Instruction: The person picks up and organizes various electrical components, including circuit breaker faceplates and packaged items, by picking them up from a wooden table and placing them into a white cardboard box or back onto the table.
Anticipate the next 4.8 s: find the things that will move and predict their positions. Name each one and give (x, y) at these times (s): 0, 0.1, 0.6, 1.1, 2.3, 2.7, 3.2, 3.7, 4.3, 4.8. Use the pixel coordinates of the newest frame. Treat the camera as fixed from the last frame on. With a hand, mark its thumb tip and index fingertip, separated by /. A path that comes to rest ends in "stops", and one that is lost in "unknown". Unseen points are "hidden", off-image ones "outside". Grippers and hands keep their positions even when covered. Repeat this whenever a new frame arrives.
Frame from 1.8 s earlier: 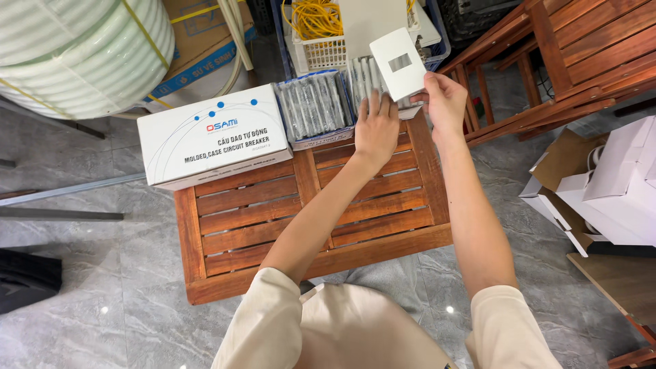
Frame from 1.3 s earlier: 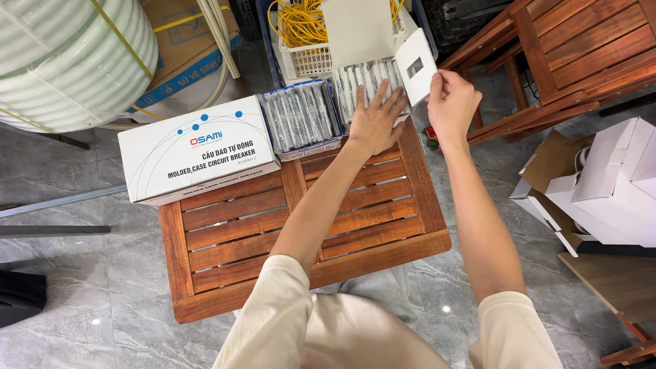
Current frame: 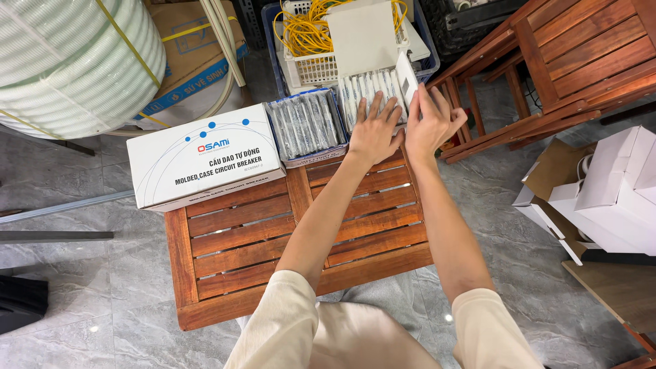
white cardboard box with blue-striped lid: (374, 100) (374, 100) (374, 100) (374, 100) (374, 100) (374, 100) (380, 100) (387, 106) (391, 131) (391, 130)
left hand: (403, 131)/(399, 109) (401, 131)/(399, 109) (398, 129)/(399, 108) (401, 128)/(400, 108) (402, 133)/(399, 102) (398, 133)/(398, 104) (382, 121)/(390, 99) (374, 135)/(360, 116) (396, 161)/(377, 141) (405, 165)/(415, 137)
right hand: (419, 91)/(419, 85) (418, 101)/(418, 94) (407, 113)/(409, 102) (402, 85)/(410, 86) (406, 77)/(431, 56) (395, 88)/(415, 86) (404, 93)/(416, 91) (429, 108)/(422, 114) (414, 142)/(417, 130) (417, 143)/(417, 127)

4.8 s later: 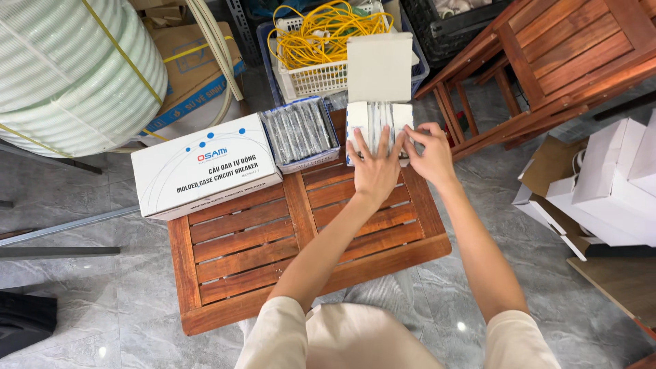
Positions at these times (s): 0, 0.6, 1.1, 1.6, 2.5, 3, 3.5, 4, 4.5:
left hand: (394, 163)/(402, 135) (401, 162)/(399, 135) (400, 159)/(401, 135) (358, 149)/(361, 131) (378, 156)/(382, 139) (373, 155)/(380, 141) stops
right hand: (405, 141)/(404, 126) (431, 24)/(409, 35) (412, 122)/(408, 113) (407, 147)/(402, 135) (406, 151)/(402, 142) (401, 157)/(400, 144) (402, 156)/(400, 144) (403, 153)/(402, 145) (401, 157)/(403, 149)

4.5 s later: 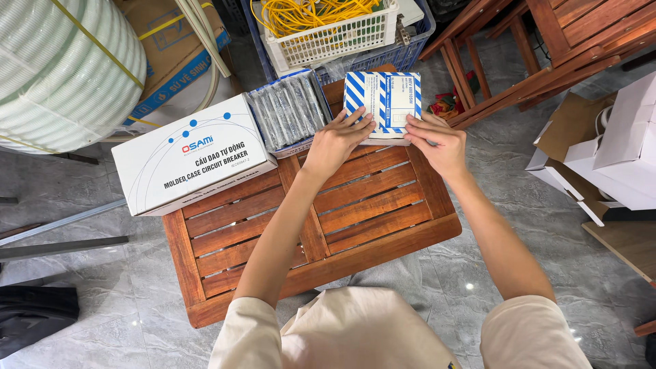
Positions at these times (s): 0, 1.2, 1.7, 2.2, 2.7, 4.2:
left hand: (368, 135)/(377, 124) (353, 132)/(354, 124) (351, 132)/(354, 128) (360, 133)/(366, 130) (361, 135)/(365, 132) (368, 133)/(365, 132)
right hand: (403, 136)/(405, 128) (383, 132)/(386, 125) (384, 133)/(385, 130) (383, 133)/(384, 129) (402, 134)/(396, 125) (390, 126)/(405, 127)

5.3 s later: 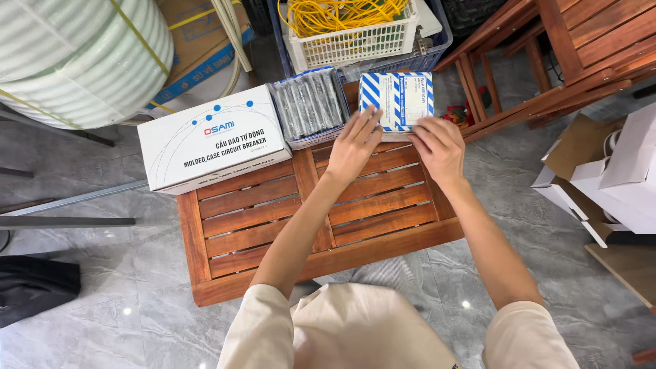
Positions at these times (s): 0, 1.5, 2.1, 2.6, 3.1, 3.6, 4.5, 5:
open blue box of plastic-wrapped plates: (309, 107) (311, 110) (310, 120) (318, 117) (323, 139) (330, 185) (320, 187) (324, 179)
left hand: (380, 132)/(381, 128) (258, 173)/(239, 164) (296, 158)/(278, 142) (298, 150)/(281, 97) (333, 177)/(294, 133) (324, 217)/(276, 192) (297, 217)/(286, 203) (200, 206)/(177, 209)
right hand: (409, 132)/(413, 127) (342, 99)/(347, 114) (332, 133)/(347, 106) (337, 155)/(343, 117) (344, 174)/(340, 139) (382, 179)/(385, 165) (349, 199)/(359, 166) (352, 188)/(352, 186)

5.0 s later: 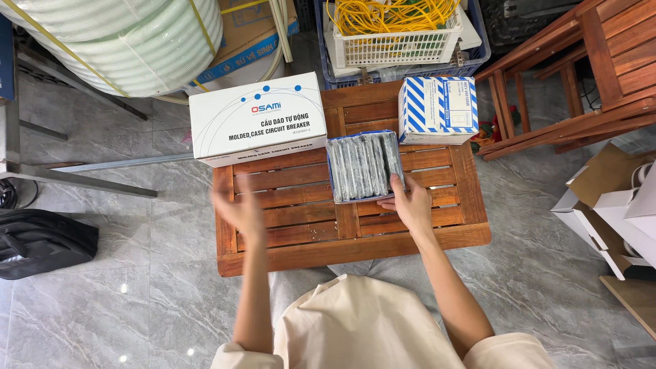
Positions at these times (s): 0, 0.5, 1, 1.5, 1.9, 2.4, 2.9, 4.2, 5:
open blue box of plastic-wrapped plates: (364, 167) (365, 135) (362, 119) (362, 119) (362, 119) (362, 119) (364, 139) (370, 172) (356, 177)
left hand: (245, 176)/(222, 177) (212, 136)/(193, 131) (210, 134)/(193, 127) (213, 137)/(195, 131) (208, 137)/(194, 136) (309, 165)/(310, 158) (334, 161)/(337, 173) (346, 195)/(327, 168) (320, 198)/(319, 175)
right hand: (392, 178)/(390, 178) (390, 150)/(396, 151) (412, 154)/(418, 152) (460, 119)/(480, 110) (460, 125)/(488, 120) (390, 139)/(400, 134) (404, 158)/(405, 145) (408, 170)/(408, 154) (402, 177)/(393, 160)

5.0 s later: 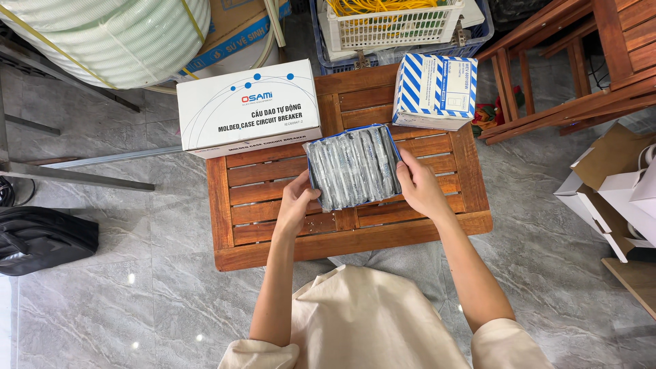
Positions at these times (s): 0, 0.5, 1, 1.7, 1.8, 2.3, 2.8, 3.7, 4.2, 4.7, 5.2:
left hand: (317, 191)/(316, 166) (312, 195)/(315, 172) (311, 191)/(304, 160) (313, 192)/(304, 167) (314, 191)/(308, 168) (321, 197)/(315, 162) (321, 200)/(308, 163) (316, 202)/(306, 161) (319, 204)/(309, 162) (316, 176)/(309, 167) (331, 204)/(305, 169)
right hand: (402, 167)/(391, 149) (399, 169)/(388, 149) (393, 176)/(388, 147) (392, 173)/(386, 148) (393, 170)/(387, 146) (399, 165)/(390, 143) (399, 160)/(389, 139) (402, 163)/(393, 141) (405, 164)/(394, 142) (377, 164)/(380, 145) (367, 213)/(382, 156)

